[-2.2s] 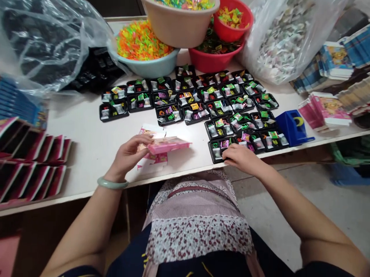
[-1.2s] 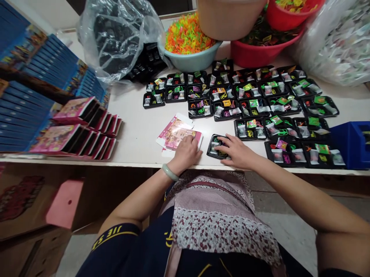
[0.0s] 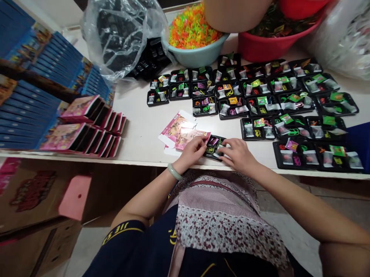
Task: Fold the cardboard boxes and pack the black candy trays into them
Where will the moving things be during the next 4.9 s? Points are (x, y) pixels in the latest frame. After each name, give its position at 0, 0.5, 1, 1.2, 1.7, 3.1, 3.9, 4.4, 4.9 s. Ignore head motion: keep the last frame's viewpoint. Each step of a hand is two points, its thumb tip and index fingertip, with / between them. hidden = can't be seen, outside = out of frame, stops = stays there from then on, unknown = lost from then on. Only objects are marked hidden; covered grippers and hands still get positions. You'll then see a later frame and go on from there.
pink cardboard box: (193, 140) (198, 141) (26, 138) (43, 146) (47, 135) stops
pink cardboard box: (176, 129) (176, 129) (176, 129) (176, 129) (177, 138) (198, 145) (180, 141) (180, 148) (177, 146)
left hand: (205, 146)/(202, 150) (210, 150)/(208, 155) (56, 151)/(60, 156) (56, 151)/(59, 154) (175, 143)/(169, 130) (194, 146)/(193, 132) (196, 154)/(191, 151) (182, 149)/(184, 150) (179, 154)/(183, 156)
right hand: (218, 156)/(216, 151) (211, 149)/(212, 150) (51, 155)/(51, 146) (56, 158)/(60, 152) (181, 131)/(179, 123) (206, 150)/(208, 141) (188, 155)/(185, 142) (181, 155)/(180, 146) (179, 156)/(174, 143)

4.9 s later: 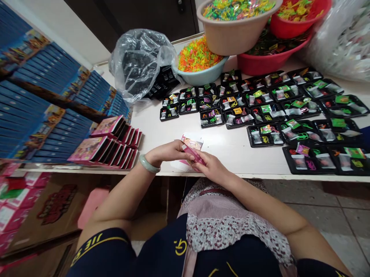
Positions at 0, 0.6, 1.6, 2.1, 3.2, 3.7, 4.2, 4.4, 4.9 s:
pink cardboard box: (193, 154) (195, 150) (213, 156) (212, 157) (224, 130) (248, 141) (253, 144) (253, 148) (246, 152)
left hand: (195, 161)/(198, 163) (192, 149)/(185, 137) (205, 154)/(207, 146) (209, 153)/(208, 149) (213, 132)/(206, 127) (229, 137)/(227, 131) (233, 140)/(231, 134) (235, 146)/(233, 139) (239, 153)/(251, 144)
right hand: (194, 164)/(188, 152) (206, 157)/(203, 151) (229, 155)/(224, 146) (226, 155)/(227, 152) (343, 145)/(337, 142) outside outside (369, 161)/(364, 163) (245, 145)/(245, 128)

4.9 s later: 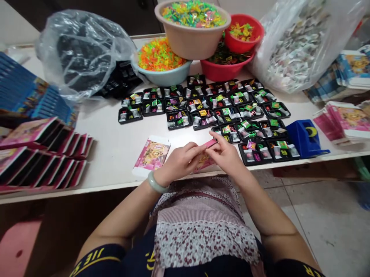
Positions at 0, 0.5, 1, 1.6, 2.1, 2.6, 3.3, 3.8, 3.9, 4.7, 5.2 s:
pink cardboard box: (203, 155) (180, 151) (173, 146) (178, 150) (181, 149) (183, 149) (192, 154) (94, 140) (32, 142) outside outside
pink cardboard box: (152, 155) (152, 155) (152, 155) (152, 155) (152, 155) (152, 155) (152, 155) (152, 155) (152, 155) (154, 164) (143, 158)
black candy tray: (227, 134) (224, 134) (213, 142) (201, 154) (200, 155) (206, 157) (208, 158) hidden hidden hidden hidden
left hand: (199, 156)/(209, 147) (165, 147)/(168, 144) (195, 157)/(188, 148) (183, 152)/(180, 157) (192, 153)/(189, 158) (198, 156)/(196, 160) (204, 162)/(204, 166) (121, 155)/(127, 156) (58, 156)/(71, 154) (153, 169)/(145, 157) (137, 158)/(136, 147)
right hand: (205, 148)/(205, 132) (228, 144)/(226, 144) (209, 153)/(208, 141) (207, 167)/(195, 158) (198, 165)/(191, 156) (210, 163)/(207, 162) (206, 162)/(207, 160) (119, 154)/(118, 149) (54, 158)/(51, 153) (158, 156)/(154, 152) (142, 151)/(148, 150)

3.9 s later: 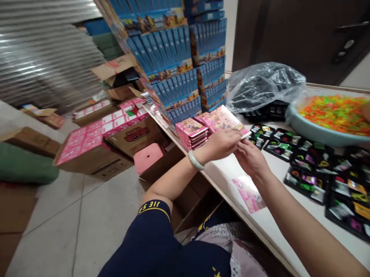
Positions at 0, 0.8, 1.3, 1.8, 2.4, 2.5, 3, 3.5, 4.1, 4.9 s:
pink cardboard box: (224, 123) (192, 117) stops
pink cardboard box: (250, 192) (252, 187) (289, 196) (311, 206) (319, 213) (316, 207) (300, 210) (316, 225) (326, 238) (328, 245)
left hand: (237, 144)/(239, 145) (247, 190)/(248, 174) (271, 185)/(280, 176) (287, 192)/(285, 188) (308, 212)/(310, 194) (315, 223)/(316, 213) (286, 218)/(290, 221) (289, 206)/(289, 187) (303, 222)/(309, 209) (318, 227)/(314, 226)
right hand: (234, 142)/(232, 138) (259, 184)/(257, 176) (284, 185)/(280, 184) (307, 212)/(330, 201) (299, 223)/(306, 209) (293, 220)/(300, 207) (280, 211)/(280, 197) (317, 235)/(319, 221) (351, 254)/(338, 237) (349, 255)/(344, 252)

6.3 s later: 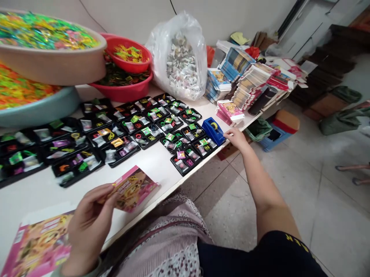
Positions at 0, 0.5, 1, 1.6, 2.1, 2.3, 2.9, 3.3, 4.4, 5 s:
pink cardboard box: (133, 189) (138, 190) (135, 200) (120, 190) (104, 205) (102, 205) (99, 207) (103, 209) (114, 202) outside
black candy tray: (185, 160) (185, 160) (185, 160) (186, 163) (171, 172) (159, 178) (159, 180) (143, 192) (153, 190) hidden
left hand: (118, 196)/(111, 188) (124, 198)/(121, 192) (129, 205)/(128, 187) (93, 205)/(93, 192) (112, 220)/(108, 210) (134, 210)/(121, 207) (123, 208)/(123, 211) (114, 208)/(110, 218) (137, 200)/(136, 206) (31, 257)/(49, 244)
right hand: (223, 134)/(225, 135) (226, 139)/(227, 143) (145, 198)/(140, 183) (181, 175)/(179, 170) (171, 185)/(168, 184) (157, 193)/(150, 185) (161, 193)/(146, 188) (147, 205)/(127, 205) (149, 198)/(150, 200) (42, 245)/(42, 233)

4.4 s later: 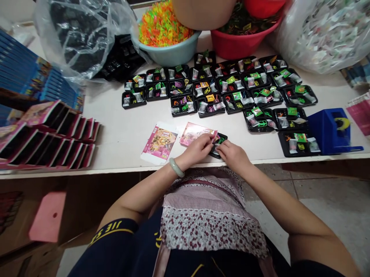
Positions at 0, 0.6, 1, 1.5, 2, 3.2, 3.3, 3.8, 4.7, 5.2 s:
pink cardboard box: (197, 136) (154, 121) (17, 111) (15, 119) stops
pink cardboard box: (160, 143) (160, 143) (160, 143) (160, 143) (155, 150) (160, 137) (158, 135) (160, 138) (165, 137) (168, 133)
left hand: (212, 145)/(210, 149) (165, 139)/(170, 138) (28, 117)/(42, 119) (90, 137)/(89, 131) (154, 154)/(145, 142) (148, 143)/(154, 139) (147, 142)/(152, 134) (148, 139)/(152, 129) (156, 139)/(160, 127) (155, 139)/(159, 129)
right hand: (218, 150)/(216, 152) (166, 136)/(166, 129) (29, 121)/(27, 115) (138, 125)/(136, 122) (162, 145)/(157, 137) (160, 142)/(166, 141) (157, 141)/(163, 139) (156, 141)/(159, 140) (162, 143)/(161, 140) (178, 141)/(182, 122)

